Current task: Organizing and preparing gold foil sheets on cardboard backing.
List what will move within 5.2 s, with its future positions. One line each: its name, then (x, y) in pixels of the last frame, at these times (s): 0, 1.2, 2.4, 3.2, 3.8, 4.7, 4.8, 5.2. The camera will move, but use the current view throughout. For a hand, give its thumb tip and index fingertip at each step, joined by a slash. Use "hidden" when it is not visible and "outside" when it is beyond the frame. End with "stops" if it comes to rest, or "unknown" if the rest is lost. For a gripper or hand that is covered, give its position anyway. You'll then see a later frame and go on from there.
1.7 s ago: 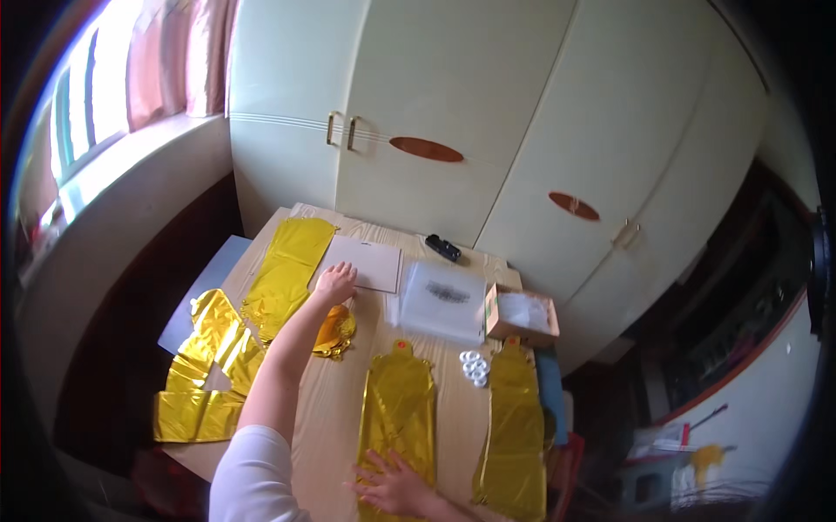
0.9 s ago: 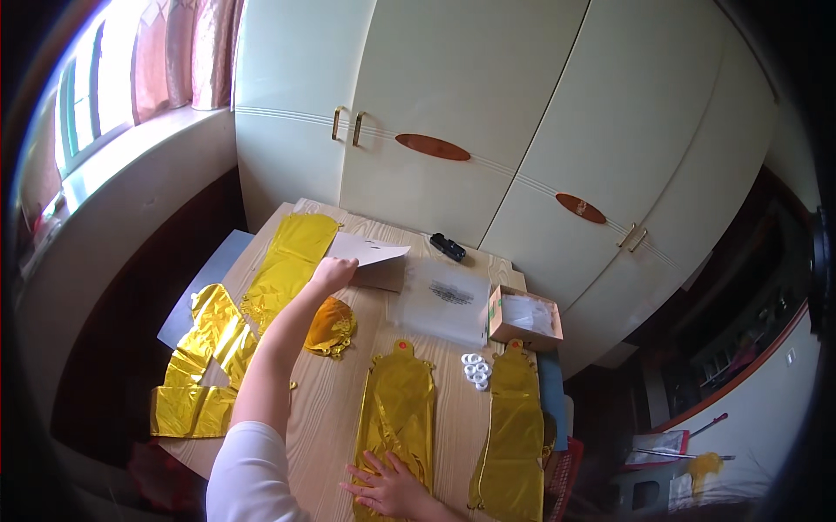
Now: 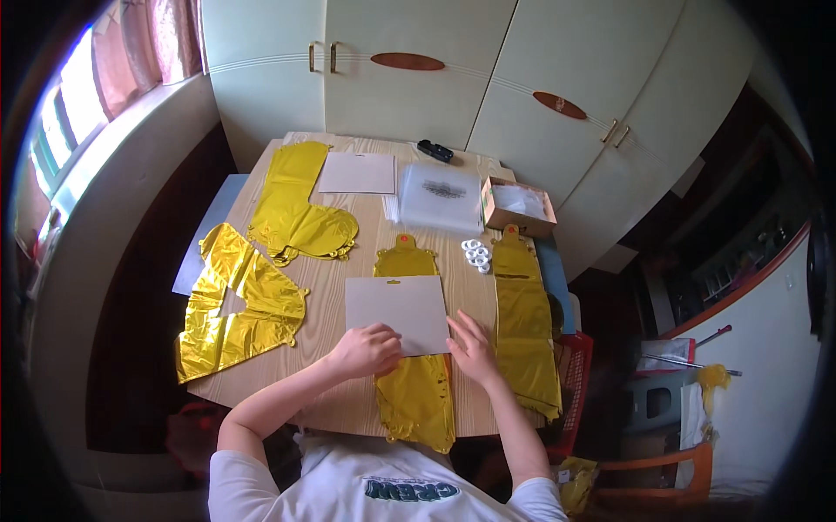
left hand: (397, 357)/(395, 345) (398, 345)/(412, 323) (398, 346)/(414, 331) stops
right hand: (448, 340)/(449, 318) (432, 343)/(434, 325) stops

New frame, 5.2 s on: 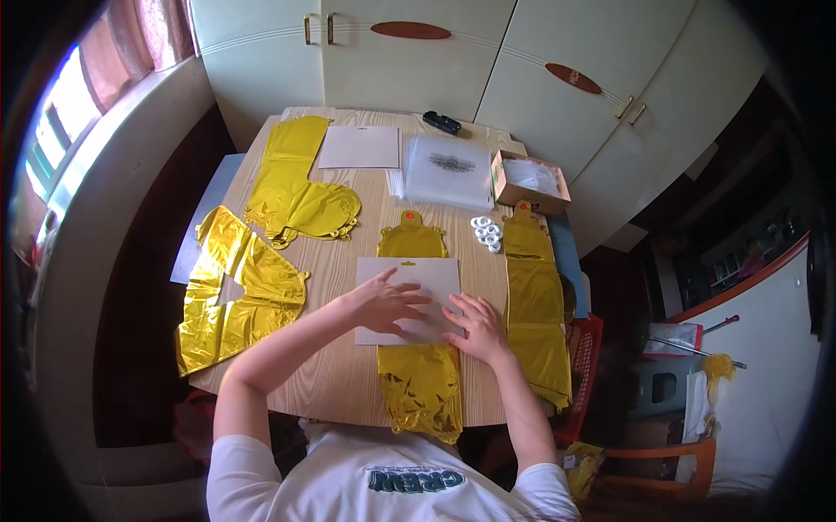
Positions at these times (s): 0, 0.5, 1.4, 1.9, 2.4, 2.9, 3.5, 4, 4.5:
cardboard backing card with FALL print: (408, 300) (407, 300) (404, 298) (406, 301) (405, 302) (409, 300) (409, 301) (398, 359) (394, 360)
gold foil letter balloon bundle: (417, 331) (417, 331) (412, 308) (414, 292) (411, 290) (412, 288) (412, 289) (404, 343) (401, 342)
left hand: (399, 335)/(425, 320) (383, 328)/(439, 337) (389, 311)/(430, 312) (418, 269)/(435, 283) (394, 314)/(418, 290) (372, 351)/(382, 324) (385, 340)/(377, 331) (363, 395)/(358, 389) (411, 445)/(418, 416)
right hand: (444, 336)/(444, 311) (444, 338)/(444, 308) (448, 320)/(449, 311) (435, 352)/(460, 292) (433, 341)/(460, 291) (430, 346)/(460, 287) (433, 347)/(460, 299) (420, 410)/(448, 369) (423, 405)/(447, 371)

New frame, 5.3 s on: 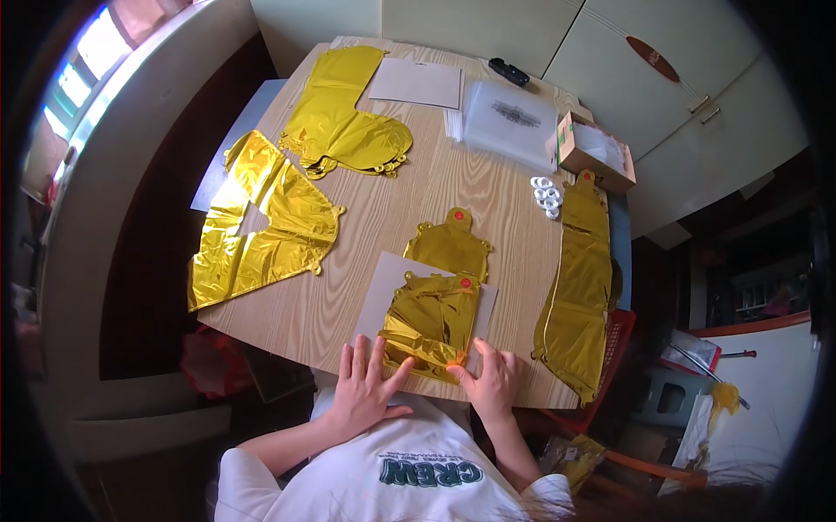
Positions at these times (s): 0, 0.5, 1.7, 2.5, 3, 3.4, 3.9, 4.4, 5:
cardboard backing card with FALL print: (426, 316) (424, 318) (423, 316) (465, 287) (541, 240) (524, 273) (416, 418) (410, 386) (408, 371)
left hand: (411, 411)/(412, 362) (428, 424)/(444, 371) (426, 423)/(448, 376) (425, 423)/(448, 375) (424, 424)/(446, 374) (426, 426)/(446, 371) (326, 356)/(346, 334) (398, 408)/(409, 365) (418, 407)/(435, 366)
right hand: (448, 369)/(478, 341) (453, 359)/(478, 337) (476, 287)/(487, 254) (521, 273)/(519, 273) (612, 283)/(615, 269) (593, 340)/(604, 323) (476, 455)/(488, 457) (457, 435)/(450, 430) (468, 295)/(466, 265)

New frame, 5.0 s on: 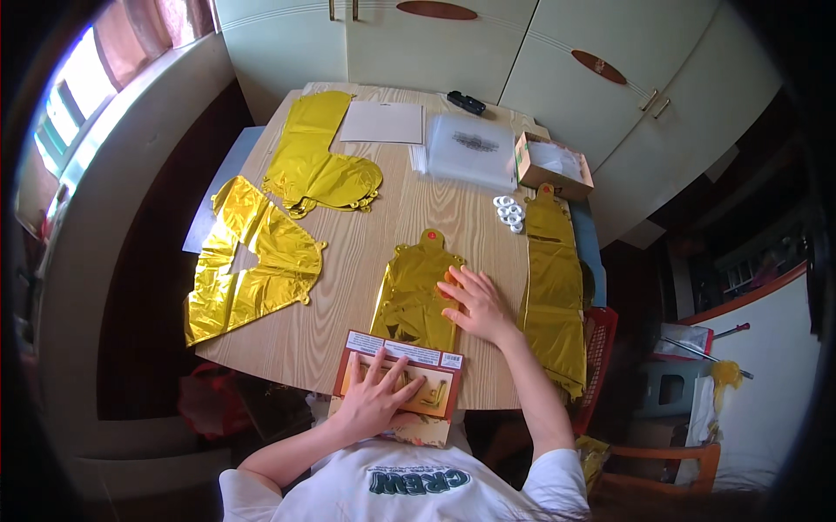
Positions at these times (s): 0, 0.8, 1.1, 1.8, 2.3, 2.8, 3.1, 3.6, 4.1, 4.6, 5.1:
cardboard backing card with FALL print: (398, 388) (403, 377) (406, 363) (408, 354) stops
gold foil letter balloon bundle: (418, 305) (421, 298) (421, 291) (423, 282) (422, 281) (421, 280) (420, 279) (420, 275) (424, 273) (424, 273) (416, 327)
left hand: (412, 421)/(423, 380) (428, 412)/(435, 366) (433, 396)/(438, 352) (435, 386)/(439, 341) (435, 385)/(439, 340) stops
right hand: (446, 312)/(441, 284) (445, 307)/(441, 277) (447, 304)/(442, 276) (454, 280)/(463, 254) (443, 287)/(466, 237) (442, 289)/(461, 243) (438, 282)/(461, 242) (434, 277)/(454, 241) (441, 300)/(446, 284) (442, 297)/(441, 290) (443, 326)/(437, 317)

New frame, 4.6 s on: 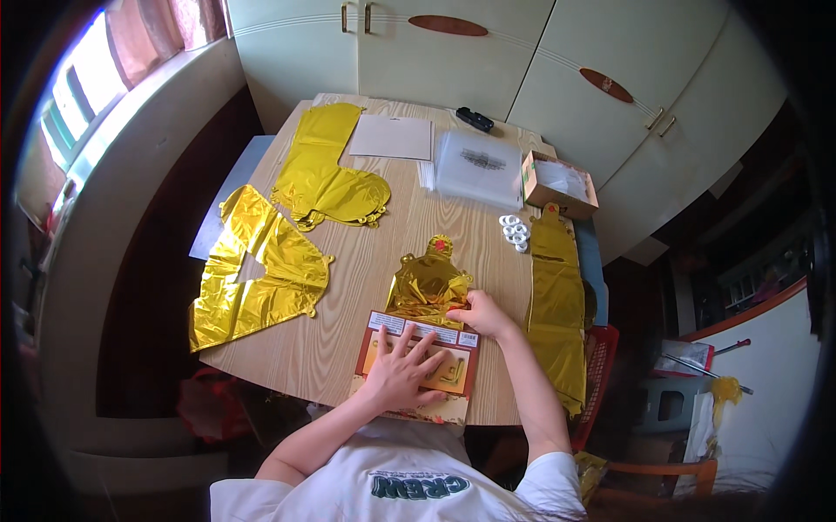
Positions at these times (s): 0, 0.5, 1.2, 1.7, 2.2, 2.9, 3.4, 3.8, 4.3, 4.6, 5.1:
gold foil letter balloon bundle: (430, 290) (421, 343) (421, 352) stops
right hand: (446, 313)/(446, 306) (447, 342)/(442, 334) (447, 350)/(439, 348) (446, 352)/(440, 346) (440, 353)/(442, 327) (434, 364)/(448, 332) (432, 364)/(448, 333) (419, 422)/(420, 407) (430, 419)/(428, 413) (432, 416)/(430, 410) (449, 337)/(449, 329)

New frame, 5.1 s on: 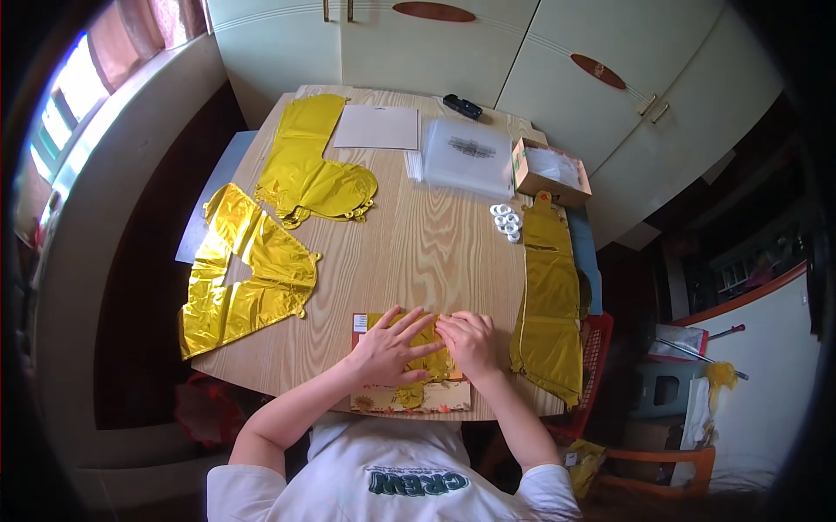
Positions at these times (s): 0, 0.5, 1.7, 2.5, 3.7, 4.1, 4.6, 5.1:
left hand: (429, 373)/(445, 342) (428, 373)/(432, 323) (419, 345)/(438, 319) (418, 339)/(441, 322) (419, 341)/(440, 321) (420, 348)/(444, 325) (424, 365)/(447, 347) (422, 369)/(446, 345)
right hand: (440, 331)/(440, 322) (441, 338)/(443, 318) (429, 363)/(440, 329) (418, 356)/(421, 355) (417, 378)/(419, 373) (412, 412)/(417, 386) (410, 413)/(416, 394) (421, 399)/(430, 371)

